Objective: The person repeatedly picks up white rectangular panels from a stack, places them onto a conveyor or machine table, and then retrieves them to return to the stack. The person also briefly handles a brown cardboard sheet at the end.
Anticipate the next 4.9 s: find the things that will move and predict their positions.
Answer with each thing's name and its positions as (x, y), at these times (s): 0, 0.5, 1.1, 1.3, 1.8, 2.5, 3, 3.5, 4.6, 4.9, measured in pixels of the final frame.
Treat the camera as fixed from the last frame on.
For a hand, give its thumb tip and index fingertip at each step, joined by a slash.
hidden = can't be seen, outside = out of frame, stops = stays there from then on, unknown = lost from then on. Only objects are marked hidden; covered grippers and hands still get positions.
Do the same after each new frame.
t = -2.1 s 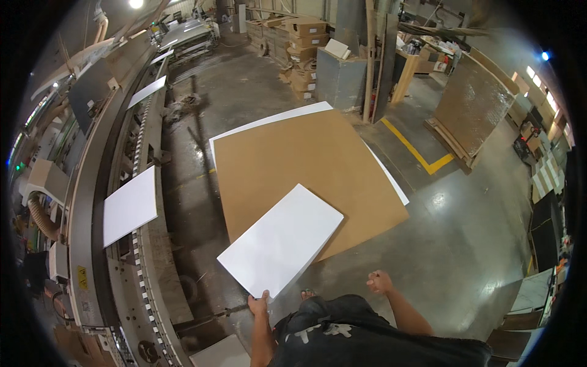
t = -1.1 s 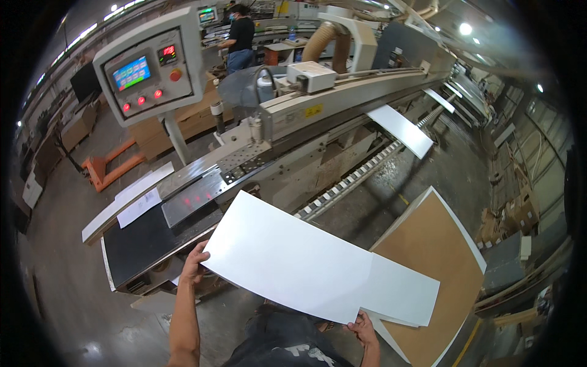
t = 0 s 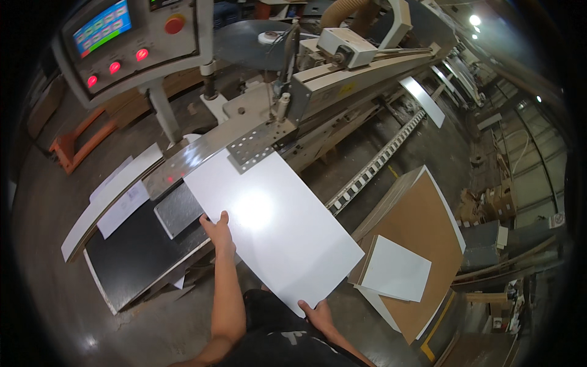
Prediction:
white rectangular panel: (273, 225) (313, 201) (430, 94) stops
white rectangular panel: (397, 269) (397, 269) (397, 269) (397, 269) (376, 266) (377, 255) (333, 242) (286, 235) (272, 222) (288, 217)
left hand: (225, 213)/(212, 211) (256, 182)/(241, 181) (365, 223)/(365, 216) (366, 252)/(360, 244) (359, 266)/(348, 254) (383, 246)/(375, 247) (296, 225)/(284, 230) (215, 225)/(207, 223) (217, 209)/(209, 212) (234, 198)/(223, 202)
right hand: (300, 302)/(307, 301) (326, 265)/(335, 259) (369, 285)/(370, 285) (377, 318)/(375, 320) (358, 364)/(356, 366) (394, 289)/(387, 285) (374, 298)/(372, 294) (339, 304)/(340, 295) (302, 302)/(302, 309) (321, 288)/(322, 304)

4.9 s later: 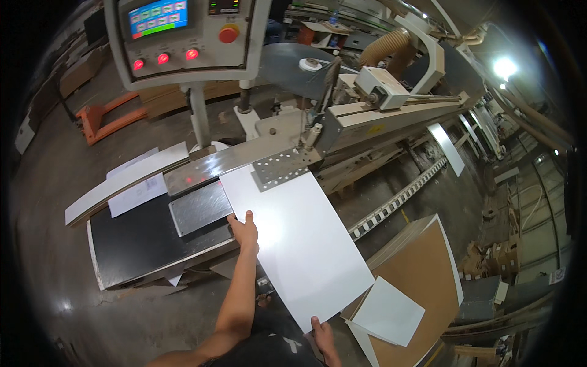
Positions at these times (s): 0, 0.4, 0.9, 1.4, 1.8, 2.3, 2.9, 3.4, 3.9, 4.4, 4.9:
white rectangular panel: (295, 243) (320, 232) (444, 163) stops
white rectangular panel: (388, 311) (388, 311) (388, 311) (370, 305) (369, 304) (373, 301) (375, 291) (323, 276) (289, 263) (286, 253) (284, 246)
left hand: (248, 213)/(237, 214) (275, 197)/(260, 197) (352, 239)/(344, 231) (360, 300)/(346, 296) (348, 299)/(340, 297) (354, 292)/(343, 294) (373, 270)/(359, 269) (257, 253)/(245, 255) (219, 249)/(201, 245) (224, 230)/(227, 231) (223, 223)/(224, 221)
right hand: (314, 316)/(311, 331) (335, 296)/(328, 306) (333, 333)/(330, 336) outside outside outside (376, 335)/(374, 332) (347, 329)/(355, 322) (312, 340)/(321, 331) (298, 332)/(298, 330) (297, 327)/(297, 329)

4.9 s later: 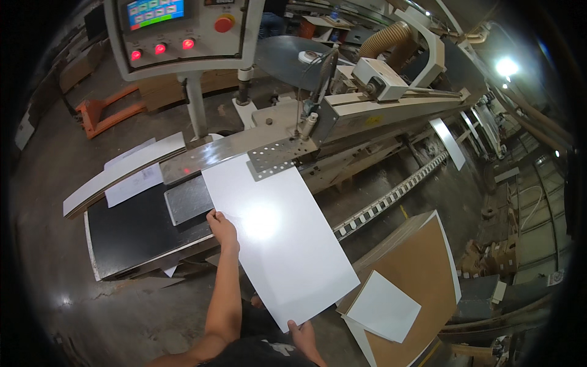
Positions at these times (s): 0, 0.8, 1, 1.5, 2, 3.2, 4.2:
white rectangular panel: (278, 237) (338, 217) (367, 219) (457, 142) stops
white rectangular panel: (384, 306) (384, 306) (384, 306) (374, 290) (371, 305) (361, 299) (268, 260)
left hand: (217, 213)/(218, 211) (272, 179)/(268, 178) (311, 190)/(301, 182) (350, 292)/(337, 289) (344, 293)/(333, 289) (290, 256)/(278, 257) (225, 237)/(210, 233)
right hand: (291, 320)/(291, 322) (334, 295)/(332, 296) (331, 330)/(330, 331) outside outside (363, 337)/(362, 334) (274, 333)/(279, 326)

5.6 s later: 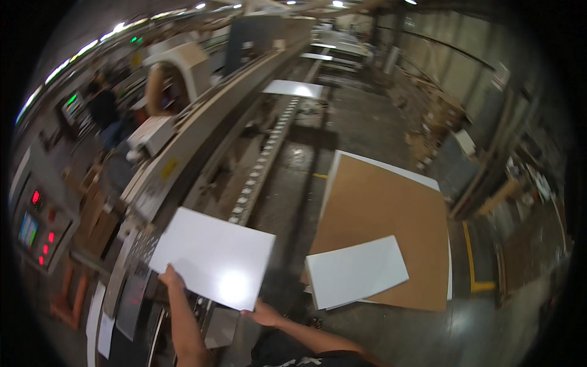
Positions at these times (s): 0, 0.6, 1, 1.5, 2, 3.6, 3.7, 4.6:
white rectangular panel: (215, 257) (305, 82) stops
white rectangular panel: (358, 271) (348, 267) (349, 274) (352, 268) (297, 280) (194, 306) (193, 304) (217, 262)
left hand: (169, 265)/(166, 272) (318, 292)/(299, 295) (312, 295)/(298, 298) (312, 280)/(304, 286) (236, 282)/(230, 286) (148, 322)/(152, 320) (146, 321)/(149, 320) (164, 279)/(162, 279)
right hand: (243, 313)/(250, 299) (403, 354)/(402, 354) outside (346, 322)/(342, 326) (334, 309)/(332, 306) outside/(253, 362) outside/(249, 359) (249, 315)/(259, 303)

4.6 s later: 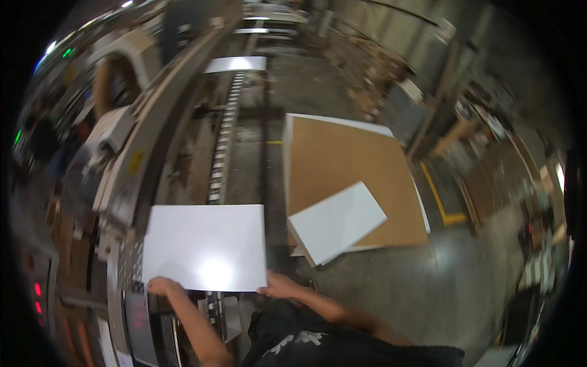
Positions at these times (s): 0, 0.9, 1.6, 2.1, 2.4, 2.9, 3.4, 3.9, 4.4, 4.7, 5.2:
white rectangular panel: (206, 248) (245, 50) stops
white rectangular panel: (337, 222) (332, 223) (342, 219) (317, 232) (290, 261) (228, 316) (214, 315) (192, 311) (201, 288) (208, 262) (219, 99)
left hand: (158, 285)/(157, 286) (301, 252)/(292, 257) (300, 235)/(296, 245) (248, 240)/(243, 250) (198, 300)/(202, 309) (169, 360)/(173, 362) (206, 350)/(198, 355) (178, 345)/(179, 341) (181, 327)/(184, 321) (179, 299)/(183, 295) (204, 253)/(193, 251)
right hand: (260, 289)/(263, 274) (380, 349)/(377, 354) (343, 277)/(340, 284) (352, 251)/(350, 251) (353, 262)/(348, 261) (304, 297)/(307, 294) (289, 338)/(290, 340) (264, 347)/(266, 349) (266, 319)/(273, 323) (263, 291)/(269, 296) (331, 278)/(334, 279)

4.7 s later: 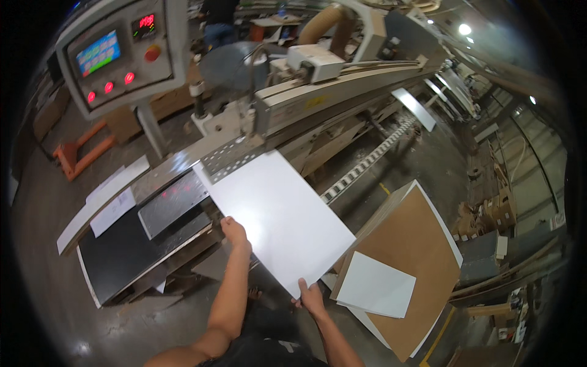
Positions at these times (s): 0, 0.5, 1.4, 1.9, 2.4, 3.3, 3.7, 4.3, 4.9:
white rectangular panel: (277, 218) (396, 122) stops
white rectangular panel: (376, 284) (376, 284) (357, 288) (359, 280) (371, 272) (261, 245) (253, 236) (279, 225) (297, 185)
left hand: (229, 218)/(234, 219) (298, 212)/(292, 202) (335, 279)/(321, 274) (340, 280)/(335, 270) (387, 278)/(387, 270) (195, 242)/(198, 236) (193, 222)/(192, 221) (218, 198)/(214, 198) (304, 203)/(294, 191)
right hand: (301, 278)/(298, 286) (339, 317)/(339, 319) outside outside (396, 326)/(397, 328) (318, 301)/(322, 301) (293, 291)/(301, 291) (314, 267)/(324, 267) (332, 326)/(330, 327)

